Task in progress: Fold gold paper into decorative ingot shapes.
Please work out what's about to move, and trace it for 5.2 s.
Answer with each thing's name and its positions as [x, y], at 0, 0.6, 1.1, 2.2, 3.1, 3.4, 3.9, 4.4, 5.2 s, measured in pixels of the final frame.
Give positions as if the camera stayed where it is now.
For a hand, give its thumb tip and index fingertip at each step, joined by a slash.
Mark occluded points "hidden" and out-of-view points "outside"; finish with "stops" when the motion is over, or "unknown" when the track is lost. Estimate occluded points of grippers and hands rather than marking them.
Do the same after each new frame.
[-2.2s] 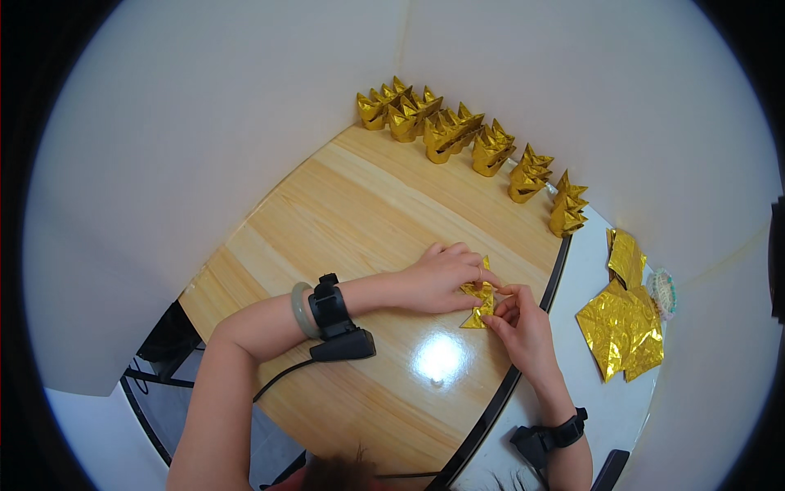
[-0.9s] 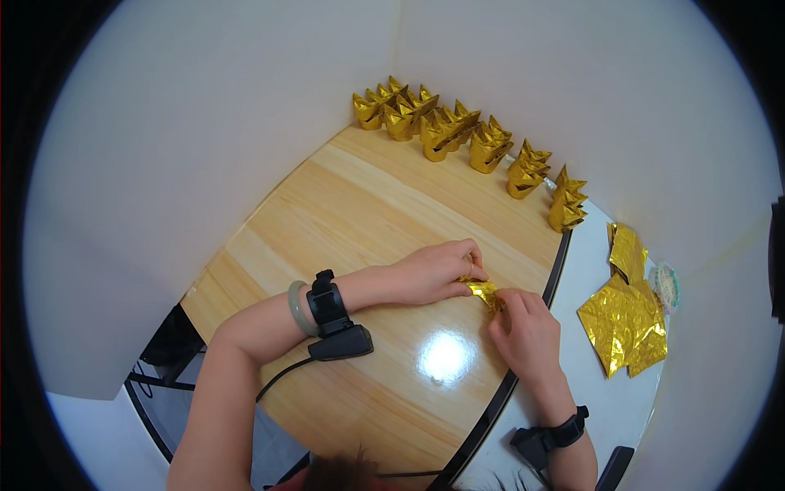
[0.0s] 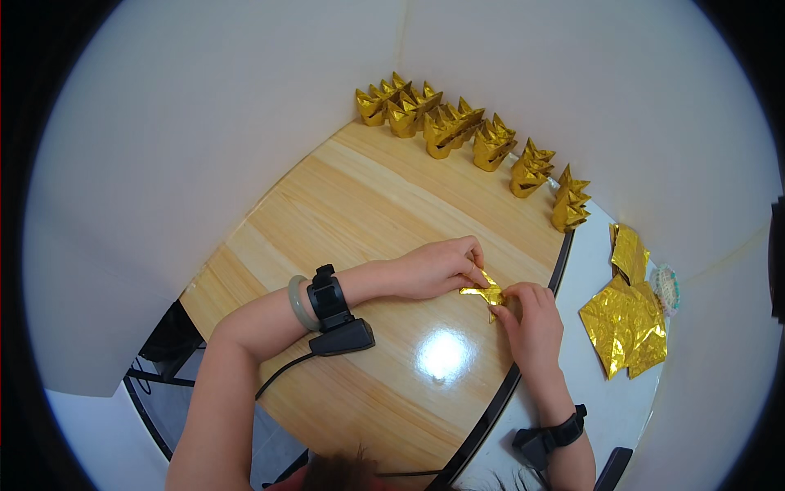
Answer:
gold foil paper ingot: [489, 295] [495, 290] [489, 295] [475, 308] [472, 307] [469, 307] [468, 305] [475, 307] [491, 285]
left hand: [474, 290]/[484, 288] [485, 297]/[491, 282] [467, 283]/[478, 283] [460, 303]/[469, 300] [465, 296]/[463, 290] [463, 300]/[463, 293] [462, 299]/[463, 293] [468, 307]/[469, 291] [485, 281]/[484, 270]
right hand: [496, 310]/[511, 296] [490, 310]/[511, 287] [511, 311]/[506, 296] [489, 316]/[495, 301] [480, 328]/[490, 303] [490, 323]/[492, 309] [485, 324]/[489, 315] [487, 314]/[502, 294] [503, 297]/[497, 300]

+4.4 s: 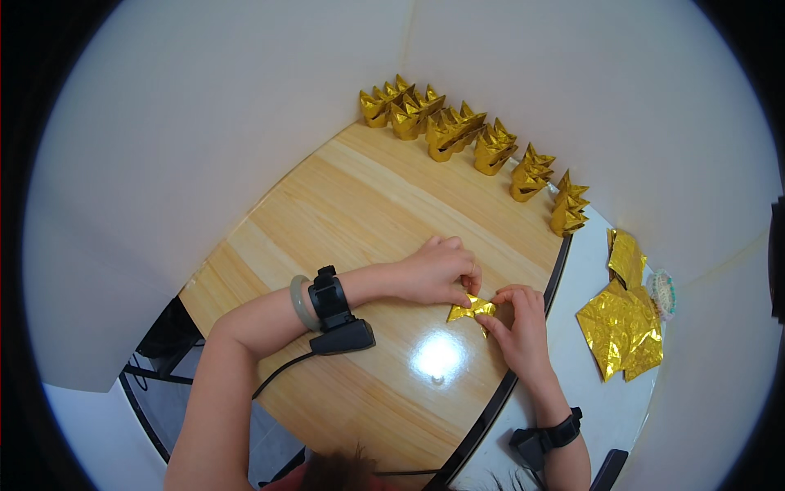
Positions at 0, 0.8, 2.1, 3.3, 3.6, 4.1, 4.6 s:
gold foil paper ingot: [473, 308] [490, 287] [518, 293] [492, 307] [494, 302] [508, 203] [477, 172]
left hand: [467, 308]/[468, 293] [484, 282]/[484, 273] [492, 285]/[497, 263] [472, 313]/[479, 300] [478, 296]/[488, 276] [467, 271]/[460, 262] [469, 271]/[465, 266]
right hand: [485, 316]/[501, 296] [501, 299]/[495, 302] [535, 286]/[512, 284] [507, 327]/[512, 308] [513, 318]/[517, 311] [526, 210]/[531, 208] [498, 175]/[501, 174]

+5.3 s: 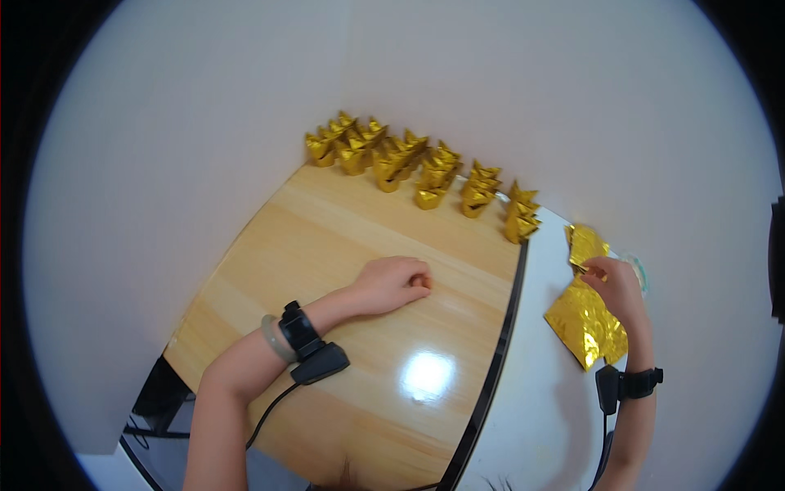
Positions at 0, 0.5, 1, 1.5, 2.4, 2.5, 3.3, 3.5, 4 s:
gold foil sheet with tan back: [580, 322] [586, 318] [622, 289] [475, 305] [462, 287] [461, 285] [453, 289] [450, 289] [467, 292]
left hand: [426, 294]/[422, 287] [423, 292]/[420, 286] [424, 292]/[423, 283] [438, 299]/[450, 284] [440, 318]/[448, 271] [438, 313]/[445, 277] [441, 334]/[446, 308] [434, 324]/[442, 310] [444, 322]/[455, 266]
right hand: [582, 278]/[585, 267] [566, 357]/[567, 346] [617, 314]/[619, 310] [506, 302]/[504, 305] [463, 334]/[475, 286] [460, 341]/[471, 293] [480, 336]/[465, 304] [475, 341]/[463, 309] [482, 314]/[483, 302]

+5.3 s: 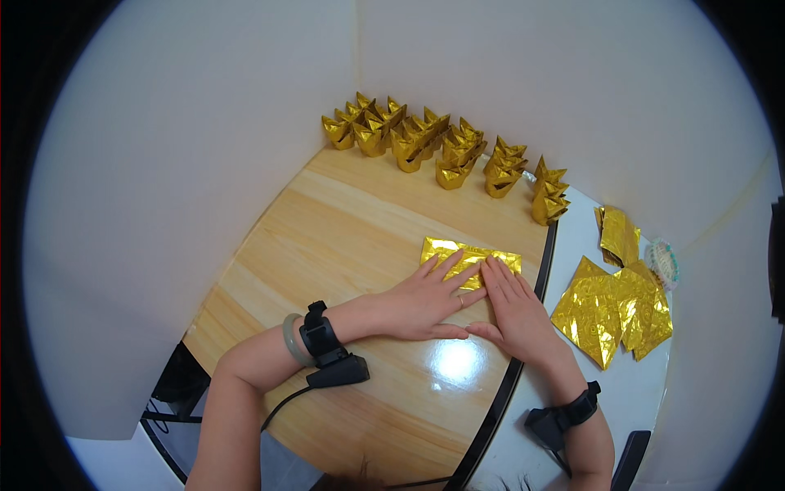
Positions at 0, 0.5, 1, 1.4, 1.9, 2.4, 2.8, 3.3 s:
gold foil sheet with tan back: [471, 264] [474, 263] [471, 275] [471, 296] [469, 288] [466, 287] [477, 279] [471, 291]
left hand: [463, 336]/[479, 286] [457, 303]/[469, 264] [443, 249]/[438, 246] [455, 296]/[474, 267] [447, 303]/[445, 238] [424, 298]/[446, 246] [429, 268]/[452, 260] [440, 286]/[444, 256]
right hand: [466, 327]/[485, 265] [496, 289]/[505, 264] [518, 272]/[517, 280] [485, 299]/[494, 268] [482, 317]/[506, 266] [490, 316]/[502, 274] [510, 307]/[506, 283] [491, 318]/[498, 313]

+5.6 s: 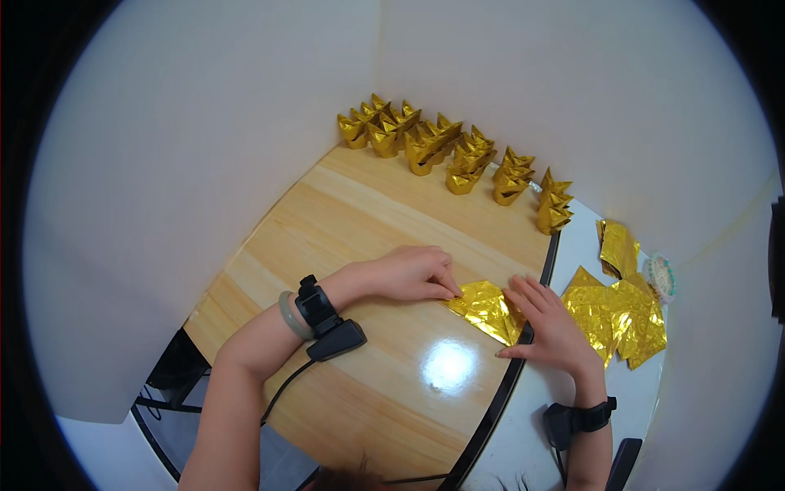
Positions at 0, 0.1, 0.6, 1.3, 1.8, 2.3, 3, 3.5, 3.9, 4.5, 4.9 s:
left hand: [444, 302]/[459, 296] [444, 303]/[450, 300] [462, 334]/[474, 329] [461, 336]/[468, 335] [457, 335]/[473, 338] [458, 323]/[472, 291] [448, 313]/[459, 297] [442, 320]/[467, 286] [444, 322]/[467, 287] [444, 310]/[465, 285] [445, 308]/[461, 298]
right hand: [502, 346]/[511, 287] [501, 353]/[505, 297] [507, 349]/[498, 311] [496, 309]/[508, 288] [513, 302]/[523, 287] [495, 325]/[502, 300] [502, 326]/[502, 304] [462, 365]/[495, 297] [490, 336]/[533, 282] [474, 354]/[506, 290] [482, 342]/[495, 298]

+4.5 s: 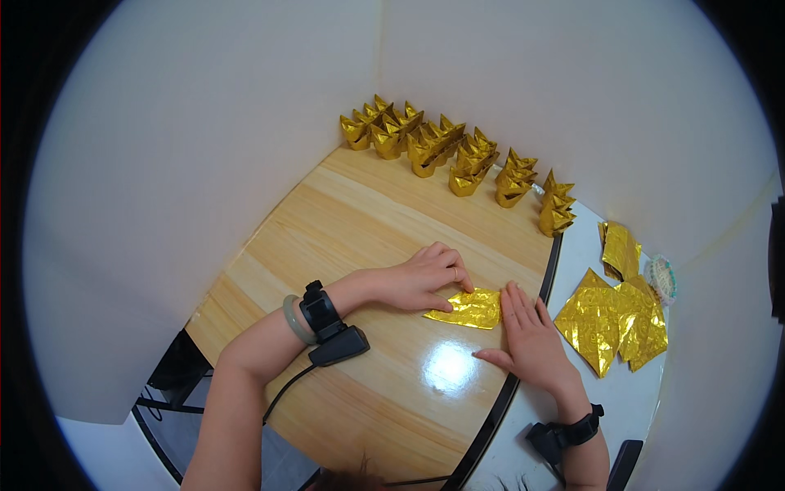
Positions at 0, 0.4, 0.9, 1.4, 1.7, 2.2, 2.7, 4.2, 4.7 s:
left hand: [446, 312]/[468, 287] [447, 311]/[463, 301] [454, 328]/[469, 310] [450, 327]/[464, 307] [448, 326]/[462, 305] [450, 325]/[458, 303] [461, 327]/[466, 304] [448, 295]/[469, 290] [456, 303]/[467, 295]
right hand: [476, 357]/[508, 292] [484, 345]/[497, 300] [489, 335]/[492, 312] [490, 333]/[493, 314] [501, 330]/[506, 313] [494, 332]/[499, 309] [488, 324]/[490, 308] [497, 297]/[502, 289] [498, 295]/[502, 288]

